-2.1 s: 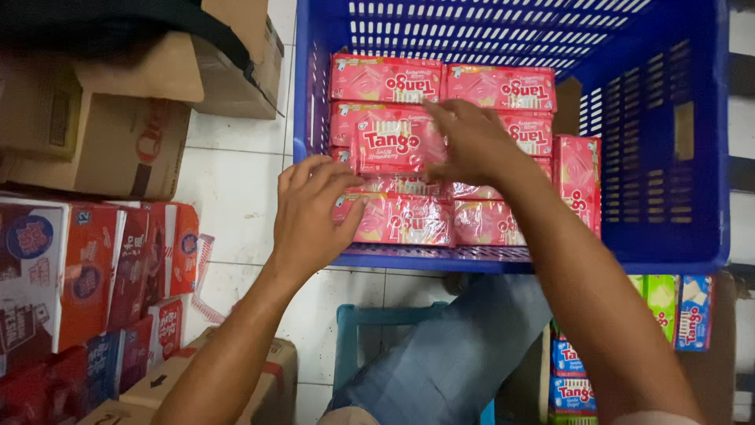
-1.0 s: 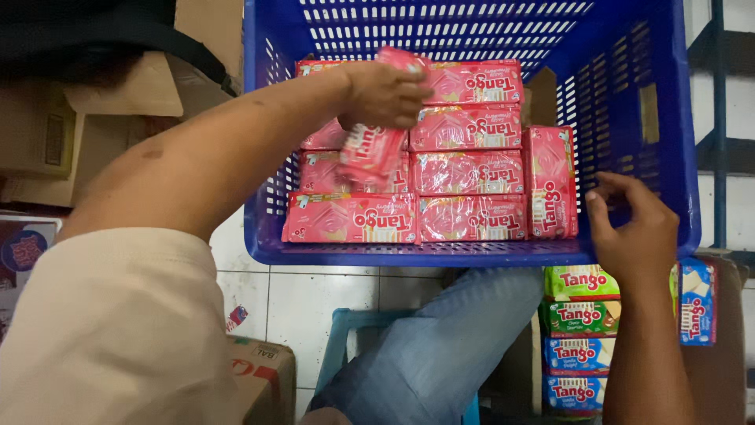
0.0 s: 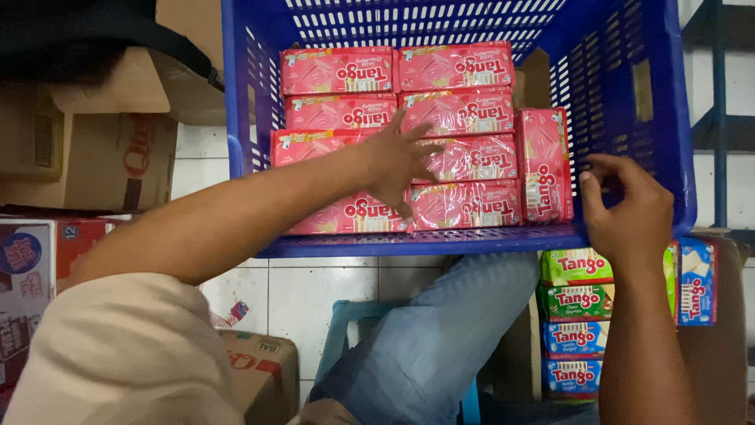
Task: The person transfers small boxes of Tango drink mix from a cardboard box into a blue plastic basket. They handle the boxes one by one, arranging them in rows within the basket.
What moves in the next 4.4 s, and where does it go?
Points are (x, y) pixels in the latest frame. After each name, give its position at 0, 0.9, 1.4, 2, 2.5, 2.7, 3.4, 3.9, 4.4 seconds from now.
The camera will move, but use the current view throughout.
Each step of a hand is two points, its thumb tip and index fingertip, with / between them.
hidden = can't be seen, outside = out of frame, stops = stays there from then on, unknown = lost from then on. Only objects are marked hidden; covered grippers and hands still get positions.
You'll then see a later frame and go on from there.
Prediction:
pink Tango pack stack: hidden (648, 362) (648, 362) (648, 362) (648, 362) (648, 362) (658, 360) (657, 363) (744, 400)
left hand: (411, 231)/(440, 188) (343, 191)/(359, 134) (321, 206)/(354, 137) (314, 203)/(344, 132) (518, 262)/(556, 210) (555, 344)/(575, 321) (607, 332)/(610, 325) (595, 325)/(608, 324) (545, 326)/(564, 319)
right hand: (591, 181)/(592, 166) (668, 184)/(655, 177) (653, 183)/(651, 167) (651, 174)/(666, 164) (690, 317)/(714, 312) (687, 371)/(709, 372) (622, 375)/(644, 354) (628, 381)/(664, 358) outside

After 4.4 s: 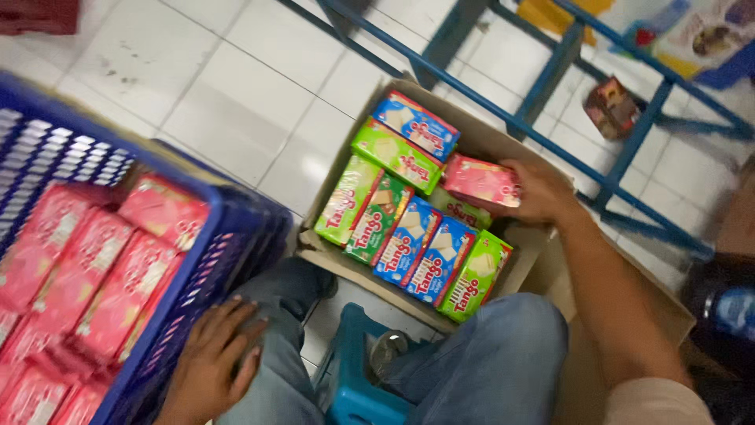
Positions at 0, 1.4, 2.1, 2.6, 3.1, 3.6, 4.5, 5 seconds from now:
pink Tango pack stack: (481, 183) outside outside stops
left hand: (259, 355)/(268, 331) outside outside outside/(136, 407) outside outside outside outside
right hand: (493, 221)/(501, 169) outside outside (107, 288)/(91, 266) (115, 284)/(95, 263) (120, 280)/(99, 260) (115, 282)/(95, 262) (112, 283)/(94, 263)

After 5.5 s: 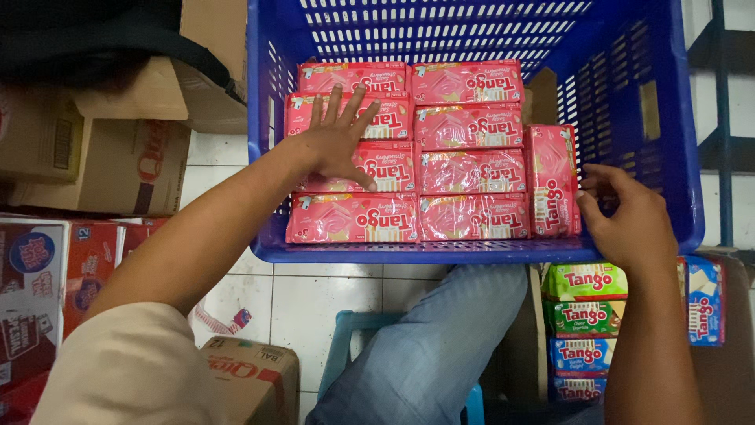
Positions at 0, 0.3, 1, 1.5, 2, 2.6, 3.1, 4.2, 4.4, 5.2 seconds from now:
pink Tango pack stack: hidden hidden hidden hidden outside (712, 401) (692, 389) outside (639, 148) (348, 74)
left hand: (375, 197)/(380, 106) (373, 195)/(380, 108) (404, 231)/(405, 233) (410, 171)/(391, 112) (479, 189)/(465, 131) (593, 319)/(599, 312) (417, 236)/(434, 239) (288, 172)/(274, 138) (294, 159)/(270, 123) (281, 151)/(261, 97)
right hand: (584, 202)/(582, 175) (583, 200)/(582, 174) (581, 198)/(581, 172) (585, 199)/(583, 174) (676, 243)/(680, 236) (677, 420)/(688, 407) (651, 389)/(689, 385) outside (623, 226)/(733, 140) (341, 101)/(338, 62)

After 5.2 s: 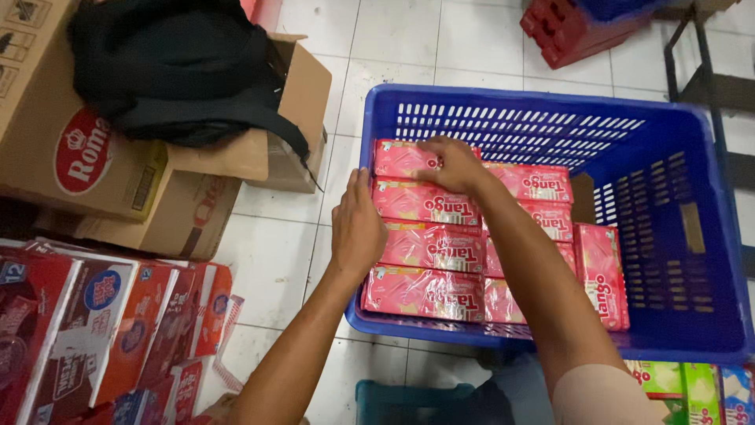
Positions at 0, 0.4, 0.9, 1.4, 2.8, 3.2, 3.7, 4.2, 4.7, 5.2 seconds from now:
left hand: (373, 223)/(365, 176) (384, 223)/(381, 180) (479, 202)/(466, 159) (470, 204)/(469, 166) (472, 283)/(475, 194) (448, 297)/(470, 208) (461, 298)/(471, 220) outside outside (557, 380)/(572, 371)
right hand: (418, 183)/(418, 151) (519, 182)/(521, 158) (713, 278)/(726, 267) (709, 278)/(720, 271) (710, 275)/(717, 266) (709, 275)/(717, 265) (741, 273)/(752, 260) outside outside outside

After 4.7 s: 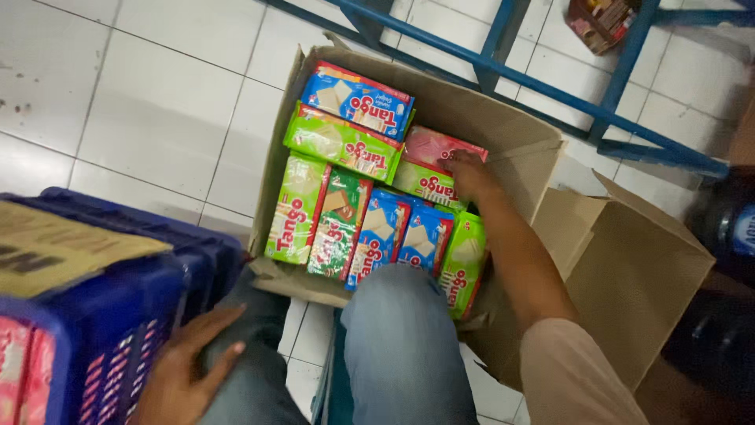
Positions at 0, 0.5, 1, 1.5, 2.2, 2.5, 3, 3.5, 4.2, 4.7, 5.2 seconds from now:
pink Tango pack stack: (445, 150) (434, 143) (440, 137) (467, 156) outside outside outside outside outside outside outside
lime green Tango pack stack: (464, 264) (464, 264) (464, 264) (464, 264) (464, 264) (464, 264) (464, 264) (464, 264) (464, 264) (464, 264) (449, 258)
left hand: (240, 353)/(245, 315) (224, 366)/(234, 324) (225, 368)/(234, 325) (220, 358)/(220, 325) outside outside outside outside outside/(18, 423) outside (247, 369)/(248, 345)
right hand: (456, 195)/(438, 166) (444, 173)/(432, 153) (448, 170)/(449, 131) (476, 184)/(490, 140) outside outside outside outside outside (445, 271)/(435, 246) (451, 258)/(464, 245)

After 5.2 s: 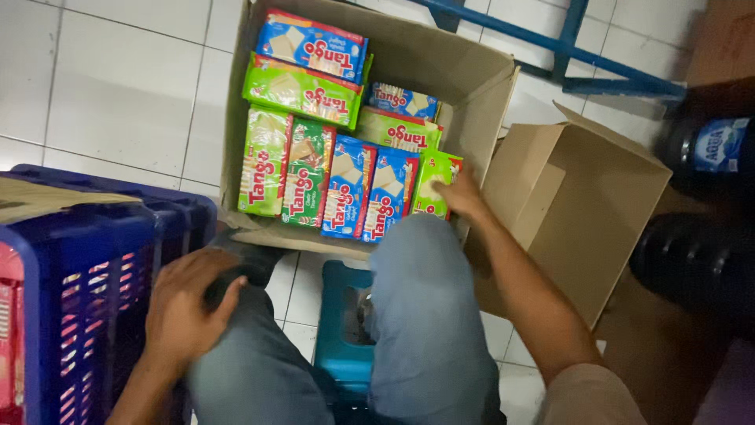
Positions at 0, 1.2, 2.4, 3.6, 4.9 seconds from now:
lime green Tango pack stack: (434, 189) (455, 212) outside outside outside
left hand: (243, 287)/(241, 267) (228, 325)/(223, 318) outside outside outside
right hand: (436, 190)/(448, 177) (436, 204)/(478, 202) outside outside outside

